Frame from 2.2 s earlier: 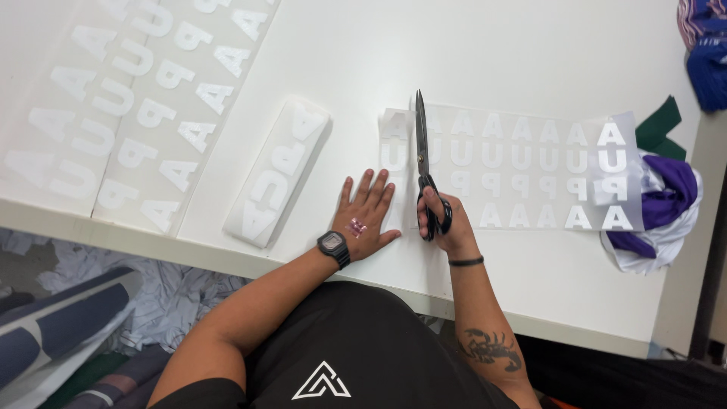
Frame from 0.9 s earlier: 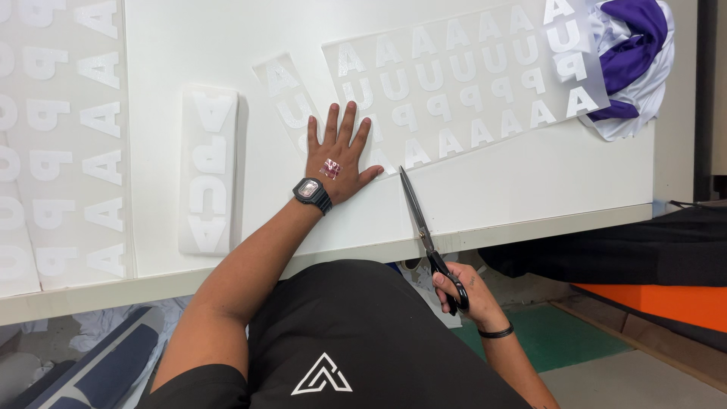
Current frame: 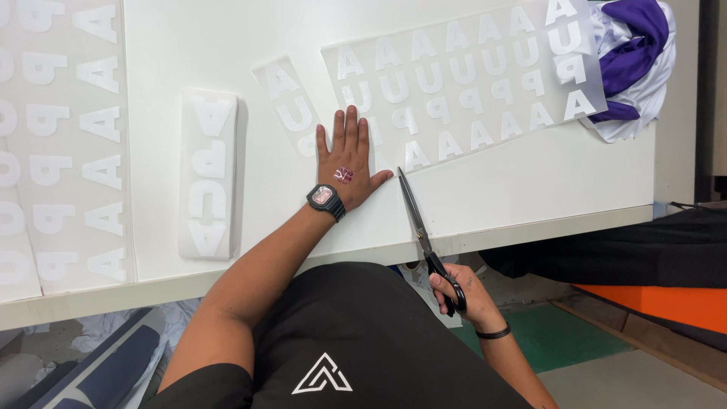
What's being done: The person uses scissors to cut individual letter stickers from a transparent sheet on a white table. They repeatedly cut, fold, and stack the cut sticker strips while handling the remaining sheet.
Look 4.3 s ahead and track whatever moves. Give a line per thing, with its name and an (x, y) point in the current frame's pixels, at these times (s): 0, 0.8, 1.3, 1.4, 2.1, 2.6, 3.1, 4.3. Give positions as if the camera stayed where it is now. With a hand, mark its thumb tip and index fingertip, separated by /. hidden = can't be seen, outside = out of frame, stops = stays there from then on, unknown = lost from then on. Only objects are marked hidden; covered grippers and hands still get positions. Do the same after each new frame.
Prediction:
black-handled scissors: (428, 245) (422, 223) (410, 188) (405, 177) (386, 96) (452, 246) (429, 258) (418, 246)
transparent letter sticker sheet: (463, 84) (469, 83) (467, 76) (463, 77) (486, 73) (482, 88) (464, 107) (460, 105)
AUPA sticker strip: hidden hidden hidden hidden (340, 94) (354, 102) (335, 109) (335, 109)
left hand: (396, 173)/(364, 111) (400, 172)/(368, 107) (397, 171)/(364, 108) (396, 170)/(363, 108) (387, 176)/(360, 114) (391, 164)/(376, 110) (396, 173)/(391, 116) (398, 172)/(385, 110)
right hand: (427, 272)/(436, 288) (417, 242)/(422, 263) (404, 203)/(405, 223) (398, 190)/(401, 212) (382, 99)/(382, 132) (459, 274)/(447, 285) (431, 288)/(433, 302) (414, 271)/(417, 288)

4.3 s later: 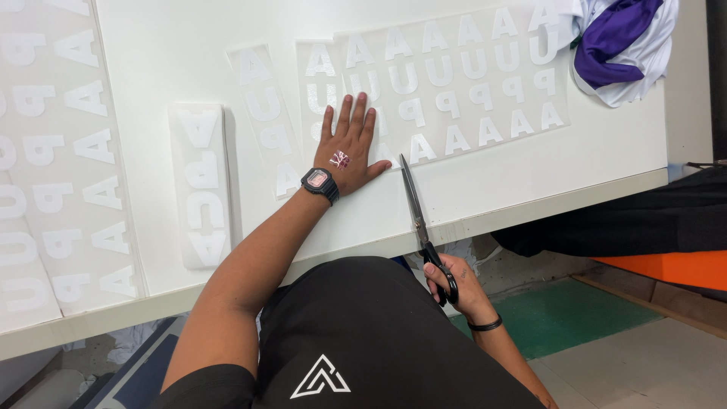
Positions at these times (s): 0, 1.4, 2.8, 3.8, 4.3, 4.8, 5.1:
black-handled scissors: (424, 235) (407, 172) (455, 263) (451, 230) (450, 229) (446, 206) (445, 190)
transparent letter sticker sheet: (452, 86) (451, 82) (466, 86) stops
right hand: (421, 261)/(427, 277) (399, 185)/(400, 207) (459, 292)/(453, 303) (446, 252)/(449, 266) (445, 251)/(448, 268) (440, 226)/(443, 244) (440, 208)/(439, 226)

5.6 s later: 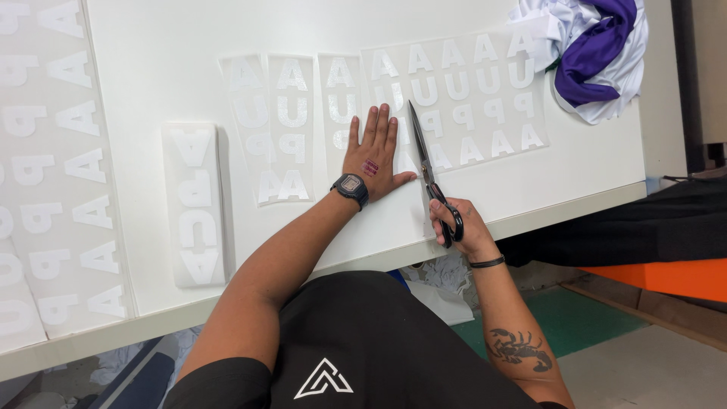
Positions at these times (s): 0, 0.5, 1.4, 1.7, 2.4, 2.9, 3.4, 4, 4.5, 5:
black-handled scissors: (432, 180) (423, 138) (474, 266) (476, 255) (476, 234) (474, 233) (474, 229) (475, 209) (471, 185) (472, 159)
transparent letter sticker sheet: (454, 102) (457, 100) (473, 109) (482, 107) (483, 105) (482, 105) (480, 104) stops
AUPA sticker strip: hidden hidden (373, 124) (389, 120) stops
left hand: (423, 175)/(396, 109) (424, 173)/(397, 107) (404, 183)/(383, 121) (455, 166)/(435, 115) (449, 163)/(432, 117) (449, 165)/(430, 118) (452, 168)/(432, 119) stops
right hand: (422, 190)/(423, 211) (410, 140)/(411, 167) (478, 293)/(466, 304) (480, 279)/(479, 293) (478, 259)/(481, 272) (476, 259)/(478, 273) (476, 254)/(477, 268) (479, 231)/(476, 246) (472, 202)/(469, 219) (470, 168)/(467, 189)

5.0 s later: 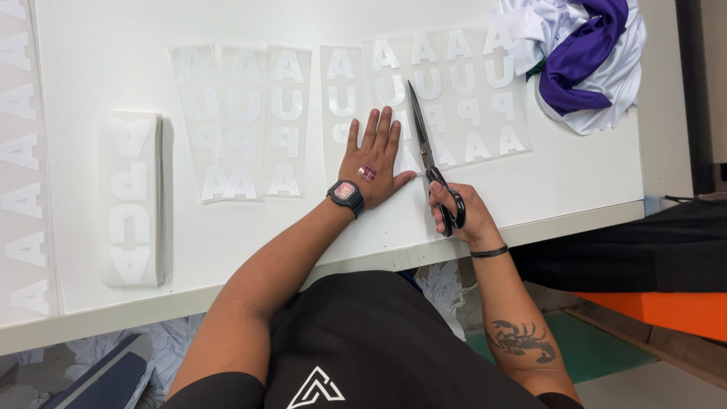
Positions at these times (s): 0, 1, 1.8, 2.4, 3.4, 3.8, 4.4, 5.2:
black-handled scissors: (431, 165) (493, 179) (452, 263) (445, 255) (445, 255) (447, 248) (444, 242) (441, 201)
transparent letter sticker sheet: (445, 99) (468, 93) (451, 118) stops
AUPA sticker strip: (342, 115) (324, 117) (320, 127) stops
AUPA sticker strip: hidden (371, 115) (362, 130) stops
left hand: (418, 172)/(398, 115) (402, 172)/(383, 121) (424, 173)/(412, 116) (424, 174)/(412, 114) (426, 182)/(411, 116) (425, 181)/(411, 114) unknown
right hand: (427, 174)/(426, 199) (501, 210)/(479, 217) (453, 296)/(452, 307) (445, 284)/(446, 298) (444, 281)/(444, 298) (448, 274)/(445, 290) (444, 267)/(444, 284) (441, 217)/(436, 237)

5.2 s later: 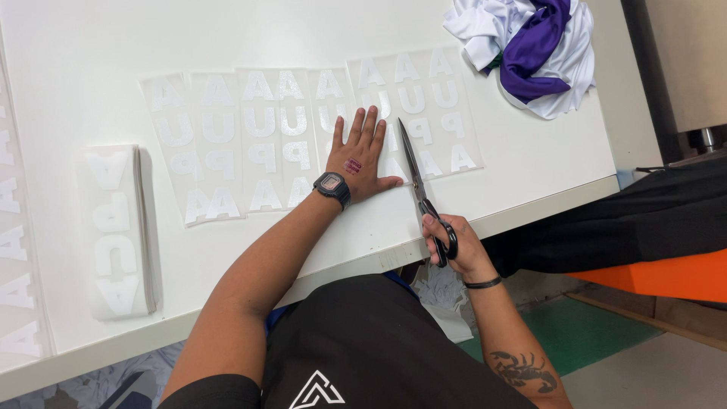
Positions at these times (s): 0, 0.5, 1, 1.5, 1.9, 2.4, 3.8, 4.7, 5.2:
black-handled scissors: (421, 197) (415, 160) (413, 114) (465, 271) (463, 251) (462, 243) (459, 221) (455, 161) (453, 103)
transparent letter sticker sheet: (415, 117) (414, 115) (441, 111) (443, 113) (444, 115) hidden (441, 116) (442, 112) (463, 98)
AUPA sticker strip: hidden hidden (373, 121) (390, 132) stops
left hand: (407, 183)/(384, 116) (407, 182)/(384, 114) (401, 187)/(381, 119) (439, 171)/(422, 116) (438, 173)/(421, 121) unknown
right hand: (423, 211)/(422, 232) (411, 165)/(411, 193) (406, 113)/(405, 145) (473, 301)/(469, 312) (468, 280)/(465, 293) (465, 269)/(464, 283) (462, 243)/(462, 261) (452, 167)/(448, 193) (447, 97)/(442, 130)

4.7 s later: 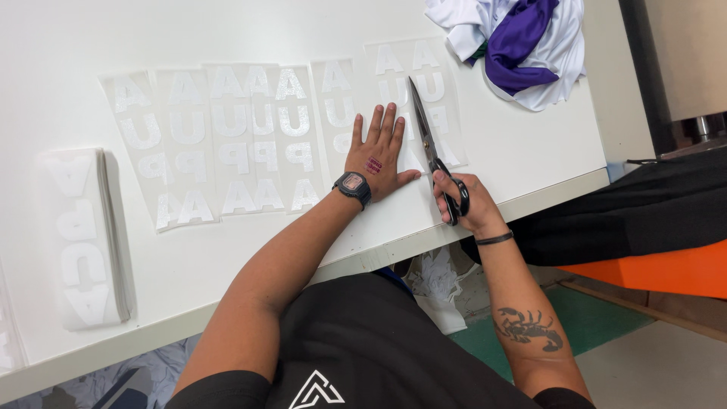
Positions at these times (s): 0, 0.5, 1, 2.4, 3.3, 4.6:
black-handled scissors: (433, 156) (427, 95) (474, 235) (440, 259) (441, 251) (444, 206)
transparent letter sticker sheet: (416, 105) (437, 89) (438, 101) (398, 126) (402, 122) hidden
AUPA sticker strip: hidden (394, 103) (393, 108) (356, 134) (364, 133) (364, 133)
left hand: (425, 173)/(403, 111) (425, 171)/(404, 110) (446, 158)/(436, 98) (412, 178)/(400, 118) (425, 182)/(401, 125) unknown
right hand: (430, 162)/(427, 189) (420, 89)/(417, 124) (483, 270)/(469, 279) (443, 287)/(444, 302) (444, 279)/(445, 295) (445, 224)/(444, 244)

